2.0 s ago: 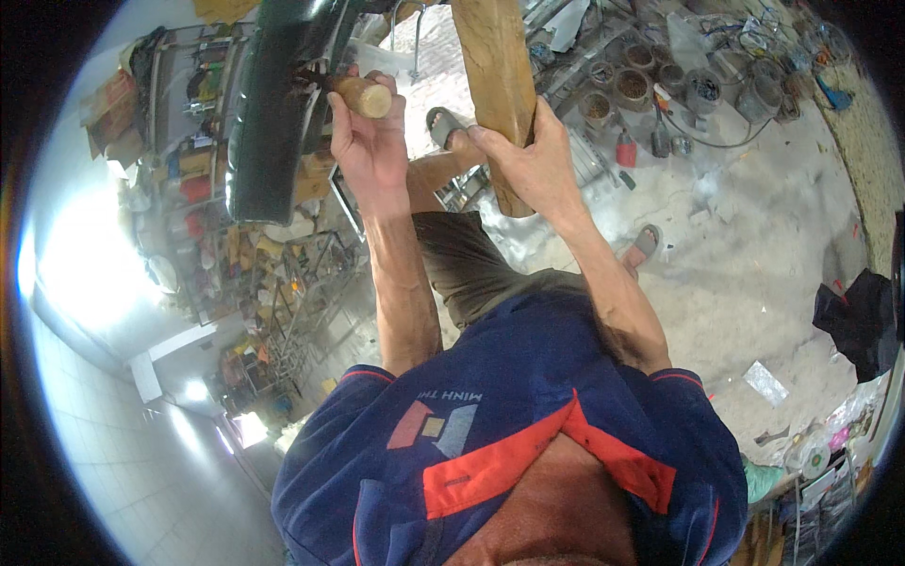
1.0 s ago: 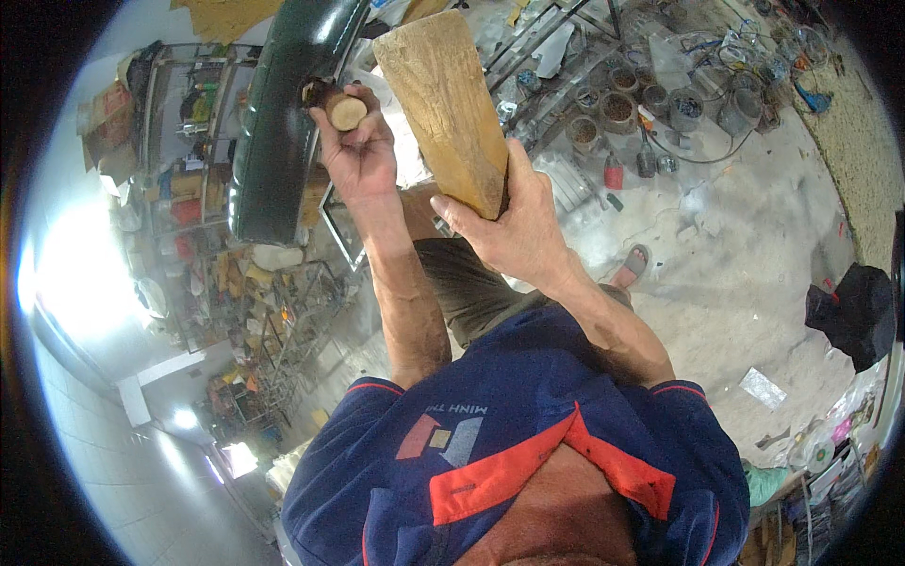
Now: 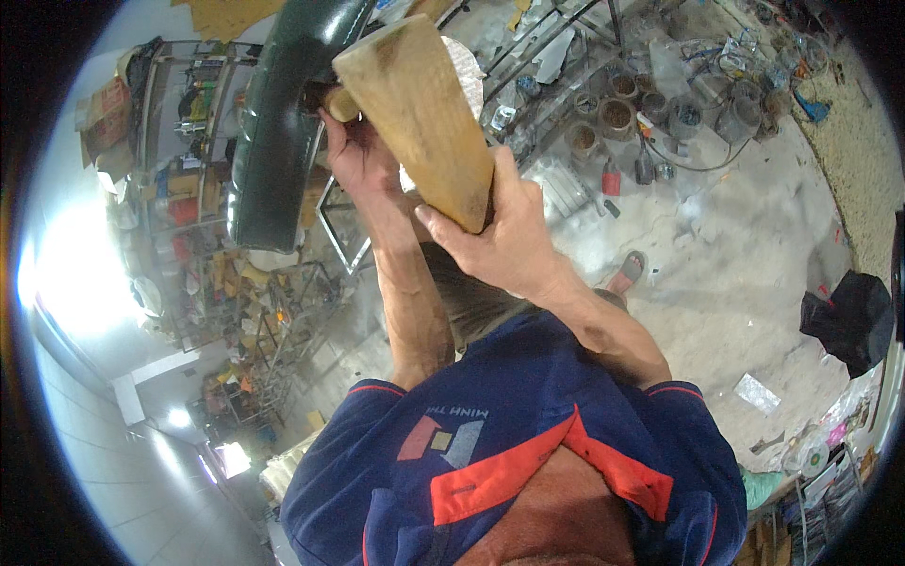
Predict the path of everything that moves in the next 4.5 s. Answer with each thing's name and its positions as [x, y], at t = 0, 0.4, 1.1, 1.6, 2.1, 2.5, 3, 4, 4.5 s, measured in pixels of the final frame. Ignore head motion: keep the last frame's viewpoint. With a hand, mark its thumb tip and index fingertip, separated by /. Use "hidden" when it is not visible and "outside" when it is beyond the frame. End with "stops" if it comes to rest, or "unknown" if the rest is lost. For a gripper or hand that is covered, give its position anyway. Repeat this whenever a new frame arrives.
wooden block mallet: [427, 127] [426, 119] [446, 119] [507, 108] [497, 99] [507, 102] [414, 117] [429, 136] [521, 122]
wooden-handled chisel: [335, 100] [343, 100] [346, 101] [349, 100] [356, 104] [355, 100] [350, 102] [344, 106] [388, 97]
left hand: [327, 114]/[345, 87] [339, 112]/[350, 85] [316, 106]/[338, 91] [324, 104]/[344, 91] [328, 107]/[356, 90] [324, 106]/[352, 88] [327, 102]/[345, 89] [321, 111]/[343, 94] [371, 97]/[396, 83]
right hand: [427, 210]/[466, 165] [414, 201]/[455, 153] [436, 196]/[467, 152] [425, 200]/[466, 146] [444, 190]/[492, 142] [453, 177]/[498, 136] [418, 186]/[455, 145] [404, 201]/[438, 162] [494, 171]/[517, 142]

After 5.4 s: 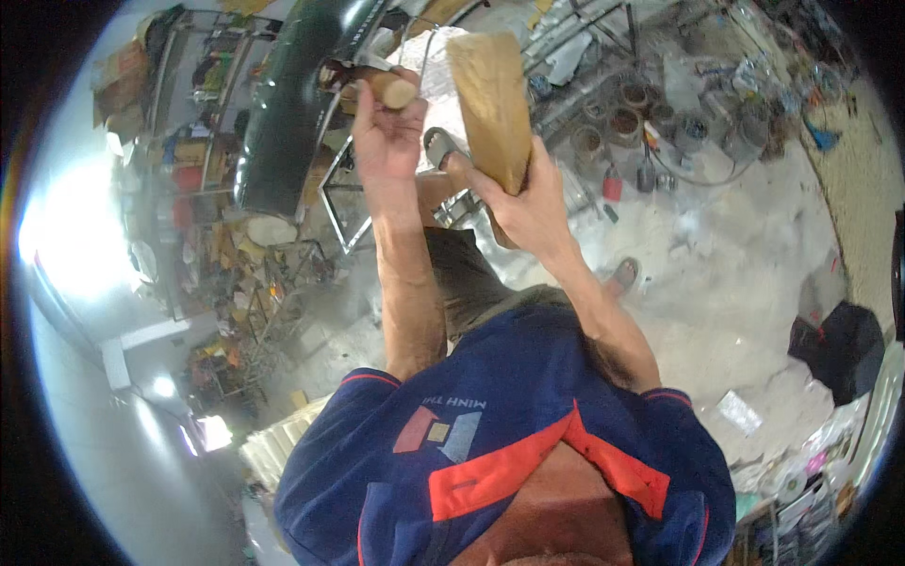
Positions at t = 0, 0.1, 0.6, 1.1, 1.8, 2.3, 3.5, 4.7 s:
wooden block mallet: [495, 120] [481, 127] [455, 110] [433, 116] [422, 103] [472, 84] [487, 120] [419, 100]
left hand: [356, 83]/[379, 68] [341, 90]/[363, 73] [339, 69]/[359, 60] [336, 79]/[358, 63] [335, 77]/[353, 66] [336, 78]/[357, 65] [339, 88]/[366, 70] [334, 72]/[359, 54]
right hand: [473, 171]/[504, 144] [463, 184]/[497, 161] [433, 185]/[478, 154] [418, 184]/[457, 151] [406, 168]/[444, 133] [419, 163]/[474, 119] [463, 174]/[494, 146] [407, 170]/[453, 138]

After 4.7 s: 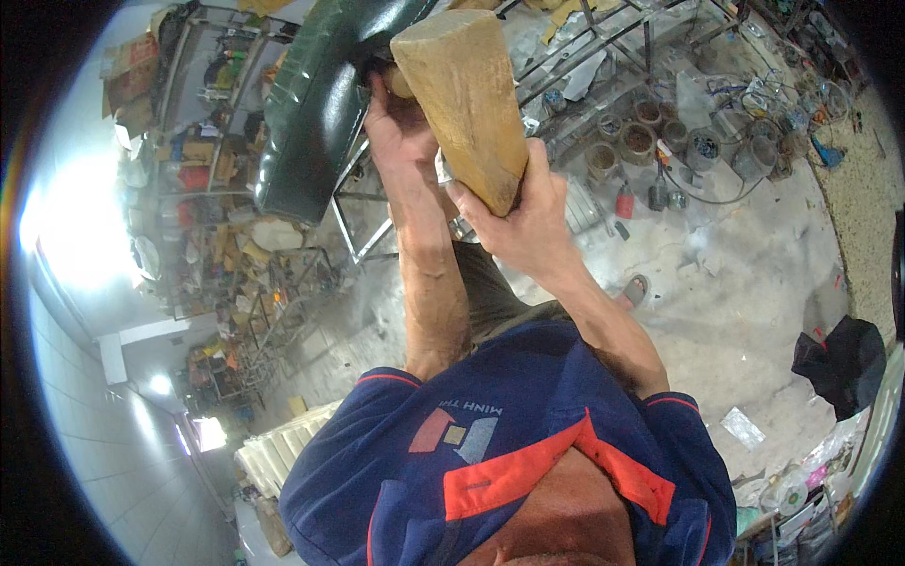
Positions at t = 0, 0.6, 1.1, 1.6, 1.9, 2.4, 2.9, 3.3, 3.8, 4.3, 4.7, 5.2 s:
wooden block mallet: [467, 113] [496, 107] [557, 122] [511, 130] [492, 121] [439, 105] [530, 124] [521, 132] [555, 162] [588, 174] [589, 154] [597, 138]
wooden-handled chisel: [397, 82] [396, 89] [415, 84] [395, 88] [391, 85] [374, 81] [430, 86] [422, 84] [476, 157] [503, 177] [483, 155] [475, 133]
left hand: [366, 77]/[393, 60] [365, 83]/[392, 72] [392, 76]/[412, 68] [362, 87]/[386, 75] [360, 82]/[372, 72] [354, 80]/[375, 70] [413, 83]/[439, 71] [416, 90]/[439, 77] [487, 172]/[485, 154] [422, 133]/[437, 111] [475, 153]/[491, 128] [488, 143]/[500, 126]
right hand: [451, 186]/[499, 155] [477, 163]/[508, 135] [525, 157]/[550, 138] [497, 189]/[523, 160] [480, 188]/[514, 159] [449, 165]/[482, 137] [508, 165]/[531, 143] [500, 181]/[525, 152] [516, 198]/[538, 166] [547, 211]/[569, 183] [531, 202]/[556, 173] [527, 188]/[562, 144]

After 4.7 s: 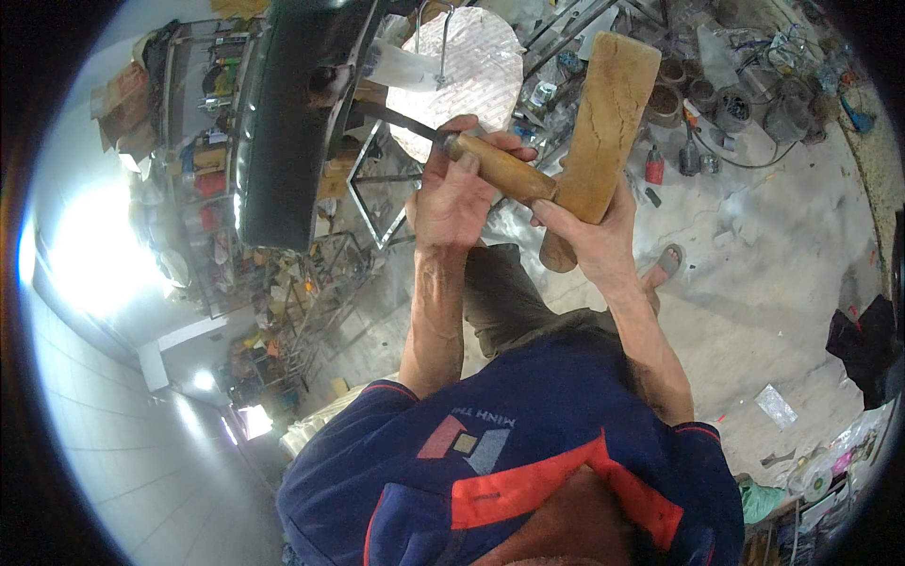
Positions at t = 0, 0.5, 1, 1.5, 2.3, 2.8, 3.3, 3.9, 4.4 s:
wooden block mallet: [604, 139] [610, 127] [539, 91] [593, 99] [586, 94] [479, 126] [500, 130] [432, 89] [419, 97]
wooden-handled chisel: [474, 153] [455, 133] [424, 128] [429, 121] [369, 89] [375, 86] [379, 83] [355, 80] [353, 85]
left hand: [462, 153]/[480, 117] [470, 147]/[486, 118] [434, 141]/[450, 112] [430, 138]/[457, 100] [328, 103]/[366, 72] [339, 97]/[368, 72] [345, 96]/[371, 72] [329, 93]/[346, 70] [329, 99]/[345, 74]
right hand: [537, 203]/[566, 163] [524, 200]/[566, 136] [483, 189]/[532, 119] [523, 176]/[568, 118] [527, 180]/[569, 120] [463, 225]/[507, 168] [476, 220]/[523, 171] [441, 186]/[485, 124] [445, 176]/[485, 128]

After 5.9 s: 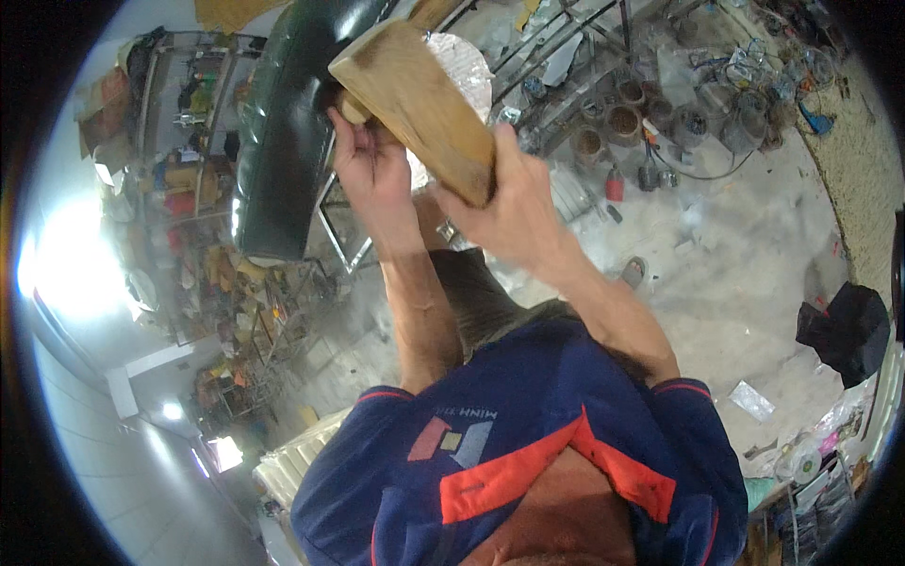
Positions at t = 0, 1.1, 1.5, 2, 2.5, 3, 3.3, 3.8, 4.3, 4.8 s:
wooden block mallet: [420, 113] [514, 127] [450, 119] [404, 113] [543, 129] [426, 117] [435, 100] [497, 76] [456, 82] [369, 60]
left hand: [330, 113]/[344, 89] [333, 113]/[358, 89] [312, 116]/[331, 92] [332, 109]/[348, 81] [320, 110]/[347, 84] [322, 113]/[350, 90] [319, 107]/[341, 86] [322, 122]/[344, 101] [320, 127]/[345, 97] [319, 138]/[341, 103]
right hand: [434, 188]/[473, 145] [494, 194]/[529, 161] [455, 204]/[495, 157] [425, 188]/[458, 139] [431, 186]/[466, 141] [435, 190]/[467, 139] [433, 171]/[473, 136] [441, 161]/[453, 108] [445, 178]/[486, 99] [366, 147]/[373, 53]

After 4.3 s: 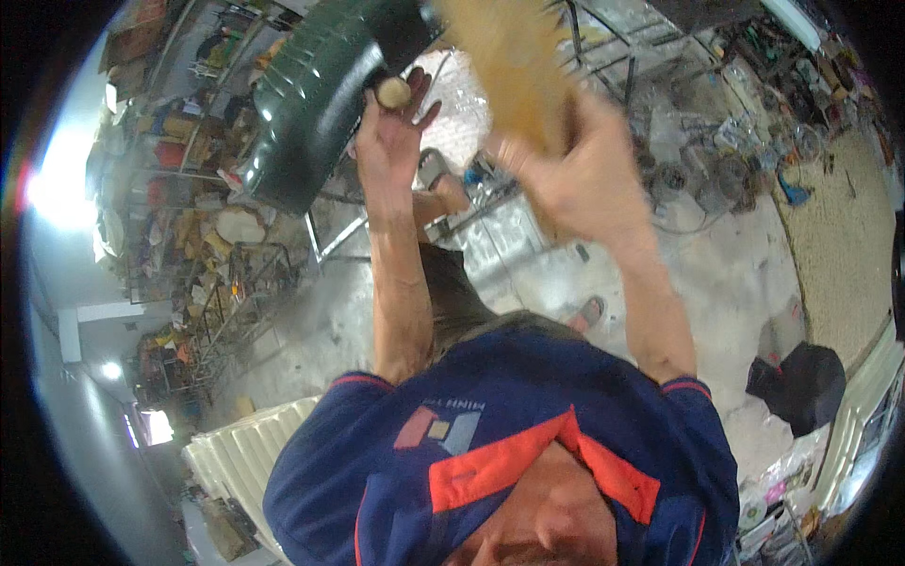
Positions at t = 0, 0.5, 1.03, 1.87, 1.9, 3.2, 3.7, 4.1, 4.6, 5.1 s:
wooden block mallet: [516, 78] [470, 39] [501, 75] outside outside [549, 148] [509, 110] [451, 101] stops
wooden-handled chisel: [390, 92] [396, 84] [385, 91] [417, 136] [431, 136] [414, 82] [404, 79] [392, 78] [401, 79] [405, 83]
left hand: [367, 93]/[394, 75] [364, 101]/[391, 78] [355, 95]/[387, 79] [392, 149]/[406, 132] [417, 153]/[431, 136] [384, 78]/[421, 69] [374, 70]/[400, 62] [376, 70]/[400, 61] [387, 81]/[411, 67] [381, 70]/[413, 58]
right hand: [492, 141]/[530, 97] [445, 97]/[470, 36] [481, 134]/[518, 94] [360, 37]/outside [373, 28]/outside [532, 173]/[547, 156] [488, 177]/[523, 151] [452, 161]/[492, 139] [439, 160]/[479, 143] [437, 161]/[479, 139]

